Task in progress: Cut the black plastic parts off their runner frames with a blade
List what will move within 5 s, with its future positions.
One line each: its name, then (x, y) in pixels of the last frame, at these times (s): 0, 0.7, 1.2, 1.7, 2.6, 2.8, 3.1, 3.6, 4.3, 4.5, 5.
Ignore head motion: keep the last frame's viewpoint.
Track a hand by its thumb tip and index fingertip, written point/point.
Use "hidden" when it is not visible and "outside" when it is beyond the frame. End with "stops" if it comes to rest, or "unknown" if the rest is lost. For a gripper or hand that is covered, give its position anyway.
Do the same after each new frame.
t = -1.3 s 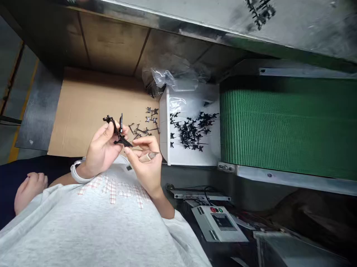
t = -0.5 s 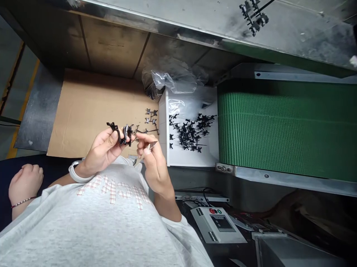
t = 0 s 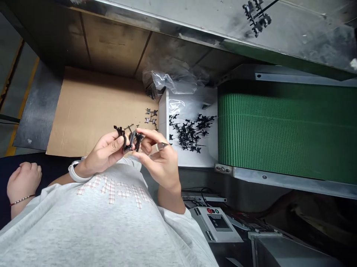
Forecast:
craft knife with beige handle: (158, 148) (151, 148) (157, 149) (160, 152) (159, 153) (159, 152) (159, 154) (160, 154) (154, 152) (149, 154) (138, 159)
bunch of black plastic parts: (129, 139) (131, 143) (133, 145) (132, 145) (132, 145) (132, 145) (131, 146) (131, 145) (128, 146) (126, 149) (102, 155)
left hand: (129, 138)/(126, 145) (133, 142)/(130, 152) (134, 144)/(132, 153) (134, 144)/(130, 154) (130, 144)/(130, 155) (131, 145)/(128, 154) (131, 145)/(128, 153) (132, 143)/(127, 151) (122, 135)/(122, 130) (119, 145)/(116, 136) (99, 150)/(99, 155)
right hand: (130, 151)/(133, 129) (141, 158)/(144, 149) (136, 158)/(142, 150) (144, 150)/(141, 154) (138, 153)/(141, 156) (137, 155)/(144, 153) (139, 152)/(143, 155) (145, 149)/(143, 156) (132, 156)/(140, 152) (131, 165)/(147, 151) (126, 162)/(138, 160)

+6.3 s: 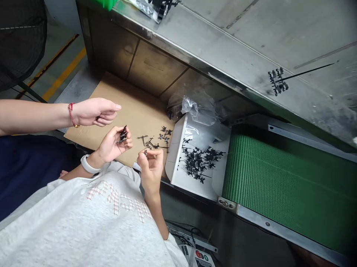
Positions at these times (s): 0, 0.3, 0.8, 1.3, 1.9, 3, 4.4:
craft knife with beige handle: (146, 154) (148, 152) (150, 146) (150, 147) (141, 163) (157, 158) (204, 159)
black plastic runner frame: hidden hidden hidden hidden hidden (149, 144) (161, 148)
left hand: (126, 127)/(127, 131) (126, 122)/(123, 131) (119, 140)/(118, 130) (118, 117)/(116, 109) (111, 114)/(106, 119) (140, 144)/(138, 143) (162, 156)/(159, 155)
right hand: (141, 154)/(148, 156) (144, 151)/(149, 153) (148, 145)/(152, 149) (148, 143)/(152, 147) (138, 150)/(136, 149) (157, 145)/(157, 143) (188, 150)/(190, 137)

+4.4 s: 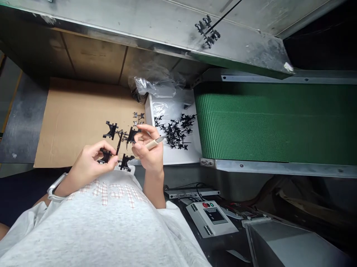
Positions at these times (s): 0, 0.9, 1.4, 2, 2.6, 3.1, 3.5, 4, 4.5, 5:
craft knife with beige handle: (153, 145) (151, 160) (143, 167) (131, 163) (131, 161) (131, 162) (131, 162) (131, 161) (130, 161) (140, 160)
black plastic runner frame: (119, 146) (118, 155) (109, 173) (109, 185) (111, 191) (111, 192) (112, 191) (111, 191) (110, 187) (110, 160)
left hand: (117, 157)/(113, 158) (110, 149)/(110, 149) (111, 151)/(111, 153) (124, 162)/(120, 165) (122, 163)/(116, 177) (122, 164)/(115, 178) (121, 165)/(114, 178) (121, 165)/(114, 177) (120, 160)/(113, 173) (113, 144)/(107, 148)
right hand: (134, 143)/(137, 127) (138, 166)/(141, 156) (147, 183)/(126, 156) (126, 170)/(120, 153) (125, 167)/(124, 159) (125, 166)/(121, 158) (126, 169)/(122, 158) (126, 168)/(122, 157) (132, 165)/(124, 159) (138, 164)/(130, 147)

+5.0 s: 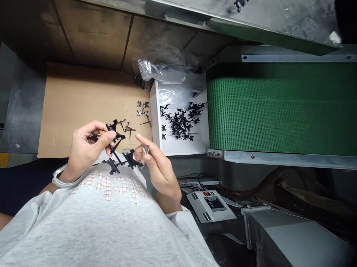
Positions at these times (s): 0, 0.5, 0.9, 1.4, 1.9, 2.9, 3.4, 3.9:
craft knife with beige handle: (146, 151) (148, 154) (147, 154) (146, 149) (145, 148) (140, 139) (128, 143) (127, 142)
black plastic runner frame: (113, 151) (115, 143) (122, 134) (125, 133) (117, 127) (127, 123) (122, 124) (116, 129)
left hand: (116, 133)/(110, 138) (121, 123)/(110, 127) (110, 131)/(123, 128) (126, 140)/(127, 145) (118, 128)/(120, 128) (125, 134)/(130, 121) unknown
right hand: (143, 156)/(135, 136) (137, 152)/(135, 147) (147, 142)/(148, 141) (148, 137)/(148, 137) (141, 141)/(145, 129) (135, 134)/(142, 131) (125, 129)/(127, 129) (115, 130)/(116, 124)

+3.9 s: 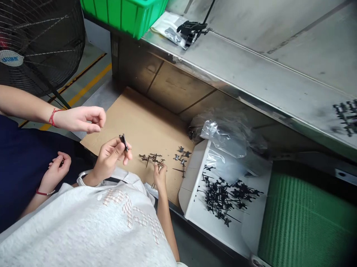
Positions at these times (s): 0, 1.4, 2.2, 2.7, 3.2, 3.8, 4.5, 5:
craft knife with beige handle: (158, 177) (160, 170) (157, 163) (161, 165) (158, 163) (160, 164) (151, 174) (147, 168)
single black plastic part: hidden (154, 169) (151, 164) (153, 164) (151, 163) (144, 158) (97, 131) hidden
right hand: (153, 159)/(155, 154) (156, 188)/(152, 166) (155, 179)/(149, 172) (154, 180)/(152, 168) (153, 178)/(149, 168) (158, 180)/(151, 172) (145, 166)/(145, 163) (142, 161)/(145, 158)

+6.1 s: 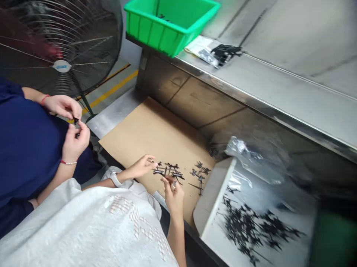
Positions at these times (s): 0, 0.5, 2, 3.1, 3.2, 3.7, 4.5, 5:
craft knife with beige handle: (173, 186) (179, 188) (188, 190) (193, 198) (193, 199) (189, 204) (193, 193) (182, 188)
black plastic runner frame: (167, 171) (167, 172) (165, 174) (169, 189) (178, 189) (174, 178) (168, 177) (159, 175)
bunch of black plastic parts: hidden hidden (176, 164) (178, 167) (178, 169) (179, 169) (171, 159) (169, 163)
left hand: (96, 135)/(99, 130) (172, 169)/(161, 177) (180, 161)/(173, 166) (184, 164)/(171, 168) (185, 166)/(172, 170) (186, 168)/(176, 172) (175, 157)/(170, 160) (173, 160)/(167, 161)
right hand: (163, 177)/(162, 178) (171, 176)/(167, 176) (176, 181)/(171, 178) (184, 187)/(174, 189) (182, 186)/(174, 188) (186, 182)/(179, 182) (182, 182)/(176, 183) (171, 181)/(167, 183)

